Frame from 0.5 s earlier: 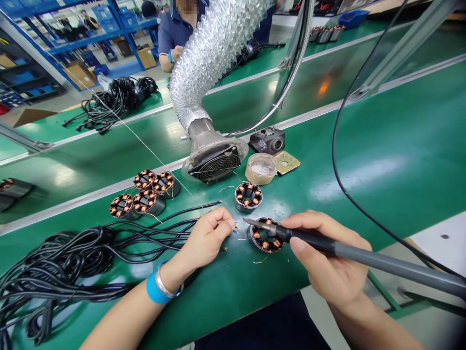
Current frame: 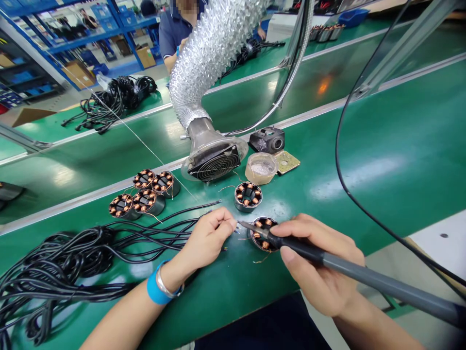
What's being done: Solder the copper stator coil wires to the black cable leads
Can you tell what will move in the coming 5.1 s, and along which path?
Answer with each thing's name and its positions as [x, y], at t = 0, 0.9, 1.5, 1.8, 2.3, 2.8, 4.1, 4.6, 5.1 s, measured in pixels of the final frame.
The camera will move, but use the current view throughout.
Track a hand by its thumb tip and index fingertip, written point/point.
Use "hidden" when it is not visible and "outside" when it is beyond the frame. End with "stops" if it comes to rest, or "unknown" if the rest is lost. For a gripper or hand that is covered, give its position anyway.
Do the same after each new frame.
grey and black soldering iron: [326, 259] [326, 280] [339, 287] [340, 285] [342, 286] [284, 258] [276, 256] [279, 264] [278, 257]
black cable with stripped leads: [224, 245] [225, 244] [225, 243] [225, 243] [225, 244] [239, 244] [239, 244] [234, 243] [234, 242]
left hand: [236, 220]/[230, 232] [236, 223]/[231, 233] [236, 222]/[229, 232] [235, 223]/[230, 232] [236, 222]/[229, 232] [241, 235]/[236, 246] [241, 234]/[230, 239] [239, 234]/[232, 245] [241, 232]/[228, 242]
right hand: [285, 246]/[275, 237] [286, 261]/[274, 249] [296, 266]/[282, 251] [297, 265]/[286, 252] [296, 262]/[288, 243] [251, 233]/[242, 235] [256, 244]/[242, 244] [256, 241]/[240, 236] [251, 239]/[243, 237]

